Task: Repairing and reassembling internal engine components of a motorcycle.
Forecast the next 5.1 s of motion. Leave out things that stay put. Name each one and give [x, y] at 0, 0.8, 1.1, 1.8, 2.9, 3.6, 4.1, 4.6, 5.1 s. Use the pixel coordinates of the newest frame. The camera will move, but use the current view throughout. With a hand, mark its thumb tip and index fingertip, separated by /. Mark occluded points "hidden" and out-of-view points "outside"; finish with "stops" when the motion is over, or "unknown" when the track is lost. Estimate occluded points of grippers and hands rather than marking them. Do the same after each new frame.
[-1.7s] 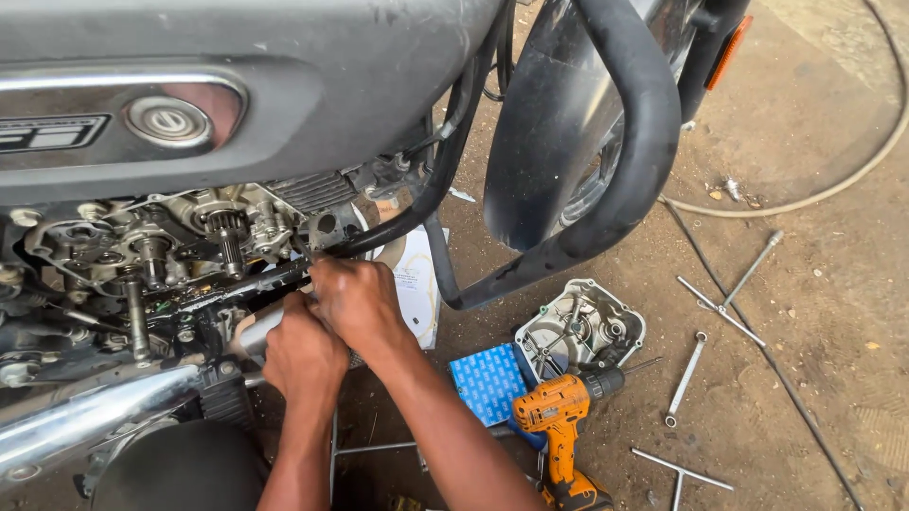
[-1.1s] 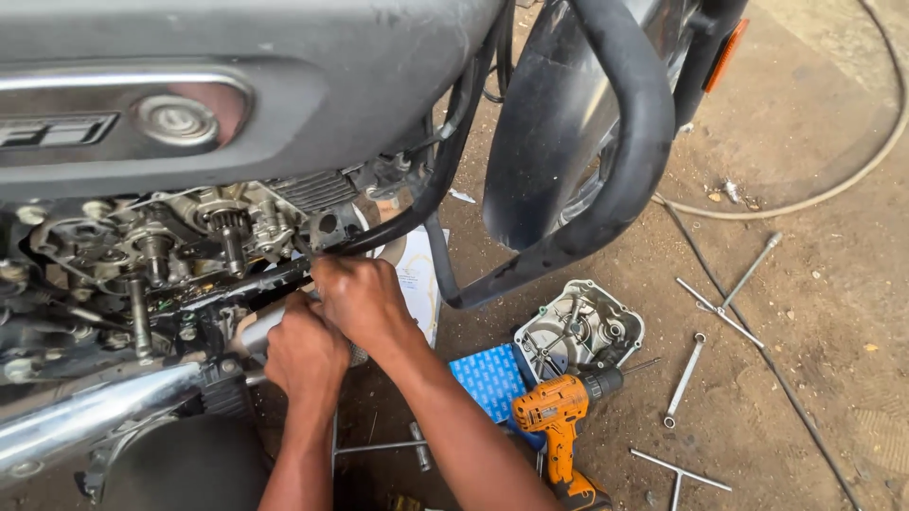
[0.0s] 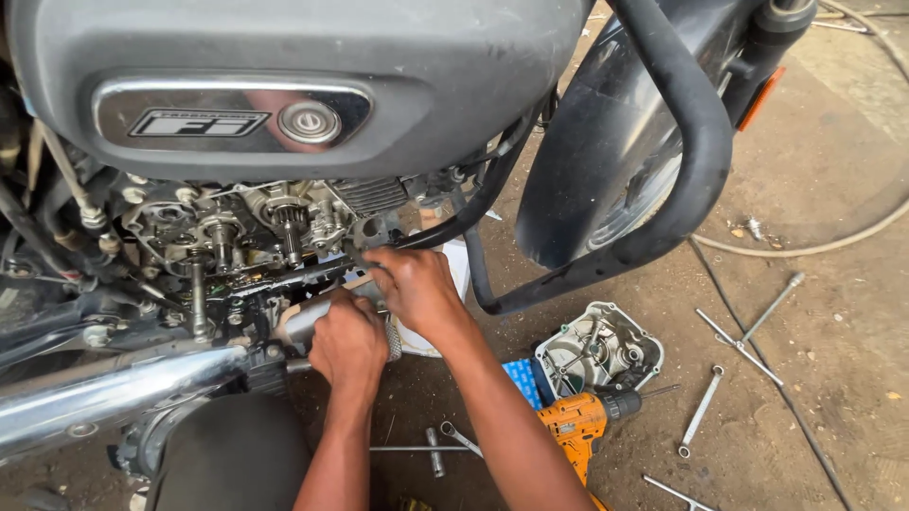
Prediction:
flat metal scraper blade: [358, 258] [371, 242] [353, 236] hidden [367, 251] [337, 259] [380, 257] [375, 277] [358, 259]
right hand: [371, 277]/[365, 261] [404, 247]/[391, 238] [385, 245]/[368, 234] [384, 250]/[366, 243] [392, 255]/[385, 245] [373, 250]/[360, 253] [400, 259]/[408, 248] [387, 279]/[391, 263] [357, 255]/[368, 256]

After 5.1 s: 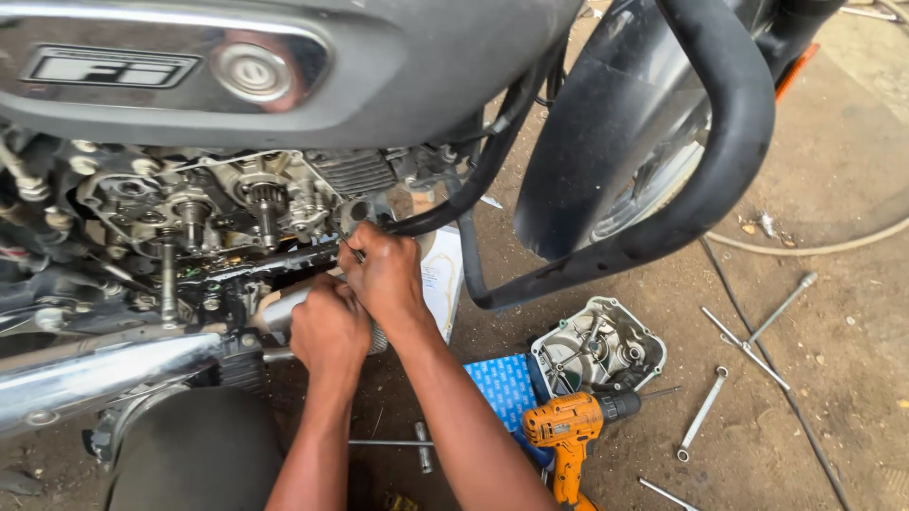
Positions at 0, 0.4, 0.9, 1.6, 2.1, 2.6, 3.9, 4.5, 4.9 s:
flat metal scraper blade: [341, 244] [345, 242] [336, 235] [337, 230] [362, 238] [346, 269] [351, 238] [358, 246] [351, 243]
right hand: [339, 240]/[351, 242] [347, 250]/[358, 250] [343, 239]/[355, 241] [339, 236]/[349, 234] [363, 244]/[368, 224] [352, 280]/[349, 230] [352, 251]/[358, 224] [360, 254]/[362, 232] [351, 255]/[357, 228]

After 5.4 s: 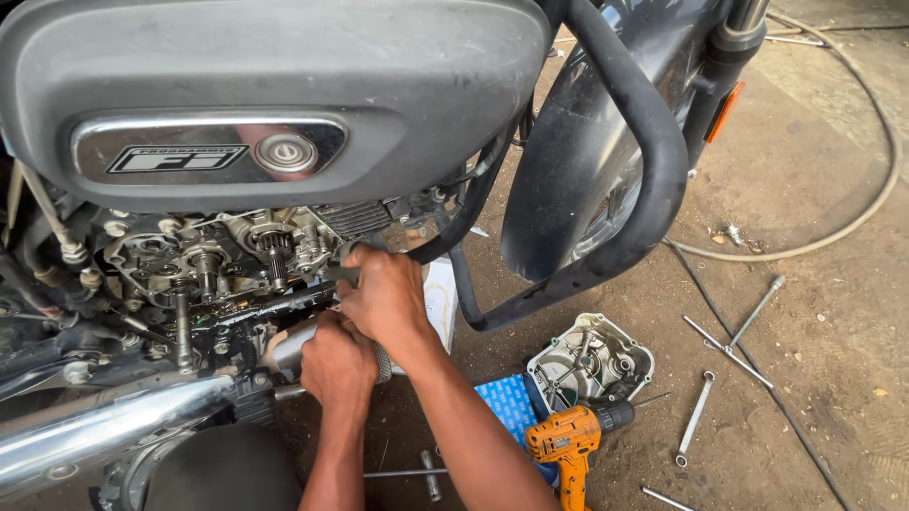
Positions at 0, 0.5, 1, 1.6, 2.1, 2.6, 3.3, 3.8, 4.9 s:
flat metal scraper blade: [344, 274] [350, 266] [350, 283] [373, 274] [375, 275] [355, 272] [342, 257] [337, 314] [377, 406]
left hand: [348, 315]/[345, 322] [347, 321]/[340, 328] [349, 317]/[344, 322] [366, 312]/[315, 260] [377, 301]/[320, 269] [365, 316]/[366, 312] [361, 317]/[339, 306] [315, 412]/[284, 382] [289, 324]/[258, 271]
right hand: [345, 282]/[349, 264] [354, 277]/[347, 257] [353, 291]/[365, 274] [375, 281]/[387, 268] [375, 282]/[387, 269] [363, 283]/[366, 265] [342, 281]/[348, 275] [334, 331]/[340, 324] [365, 424]/[383, 402]

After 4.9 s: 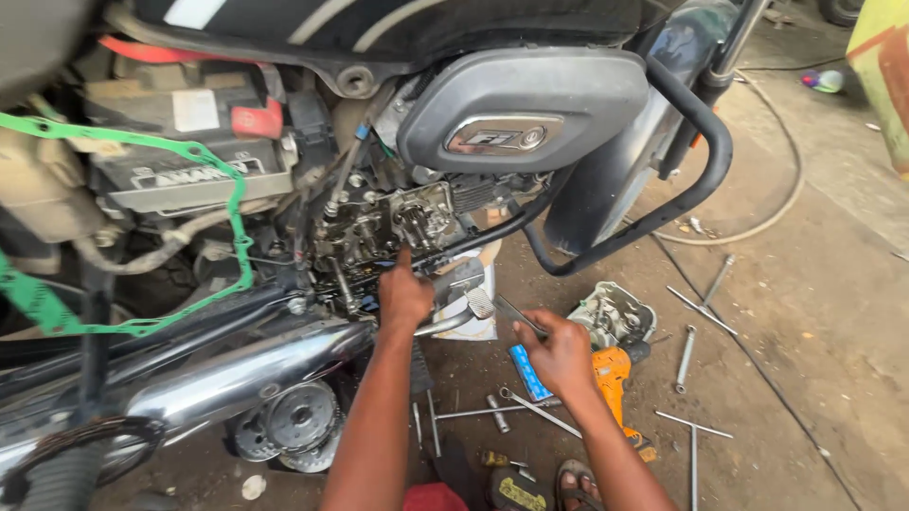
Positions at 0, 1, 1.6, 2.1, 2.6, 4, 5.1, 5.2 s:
flat metal scraper blade: [520, 317] [529, 343] [519, 340] [516, 328] [479, 250] hidden hidden hidden
left hand: [428, 279]/[403, 242] [419, 279]/[407, 248] [413, 279]/[411, 249] [413, 281]/[412, 252] [418, 276]/[410, 249] [409, 347]/[382, 355] [422, 347]/[399, 354] [421, 344]/[395, 350]
right hand: [515, 327]/[521, 316] [525, 353]/[528, 343] [516, 349]/[519, 339] [515, 338]/[518, 328] [489, 257]/[487, 248] [456, 256]/[458, 255] [443, 257]/[455, 255] [439, 263]/[452, 258]

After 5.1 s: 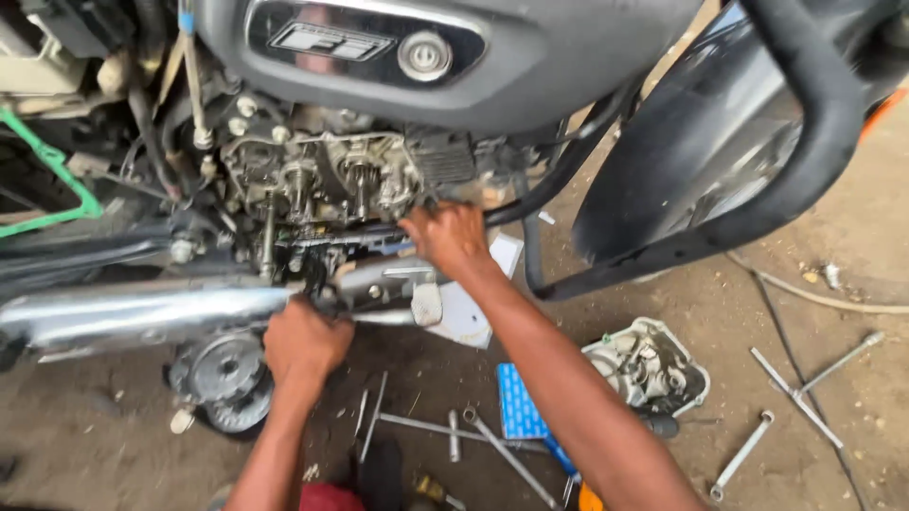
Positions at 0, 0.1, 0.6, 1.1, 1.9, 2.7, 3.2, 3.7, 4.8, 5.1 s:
left hand: [343, 319]/[318, 319] [344, 315]/[314, 313] [345, 315]/[311, 293] [346, 320]/[319, 325] [338, 311]/[310, 314] [280, 393]/[269, 349] [175, 374]/[197, 327] [218, 339]/[244, 318] [211, 352]/[229, 337] [218, 356]/[239, 345]
right hand: [403, 214]/[422, 215] [400, 220]/[421, 219] [420, 215]/[433, 211] [409, 213]/[433, 210] [376, 282]/[380, 274] [331, 247]/[343, 247] [348, 238]/[340, 242] [344, 232]/[359, 244] [320, 235]/[336, 231] [327, 229]/[342, 229]

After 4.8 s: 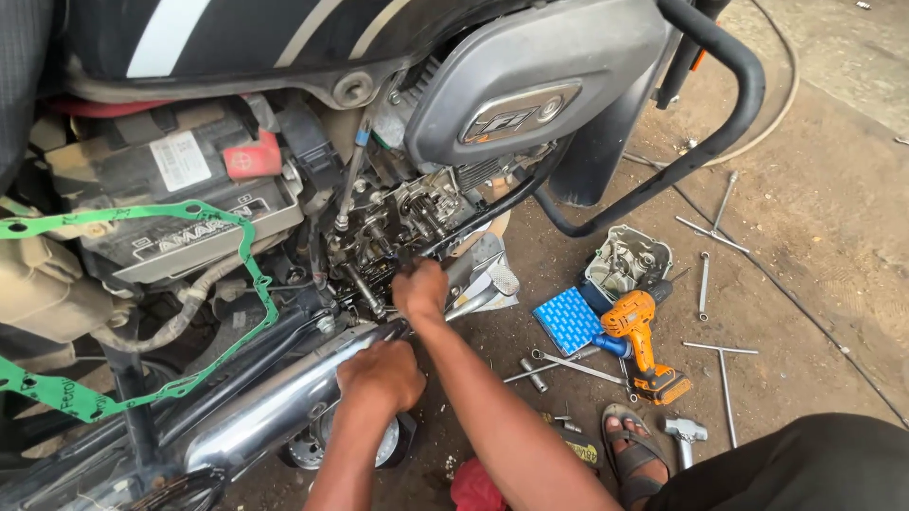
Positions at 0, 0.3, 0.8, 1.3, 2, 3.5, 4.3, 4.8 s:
right hand: [403, 273]/[407, 266] [404, 267]/[409, 263] [400, 260]/[405, 256] [402, 264]/[405, 261] [402, 266]/[403, 264] [419, 264]/[412, 270] [423, 271]/[415, 276] [416, 251]/[407, 252]

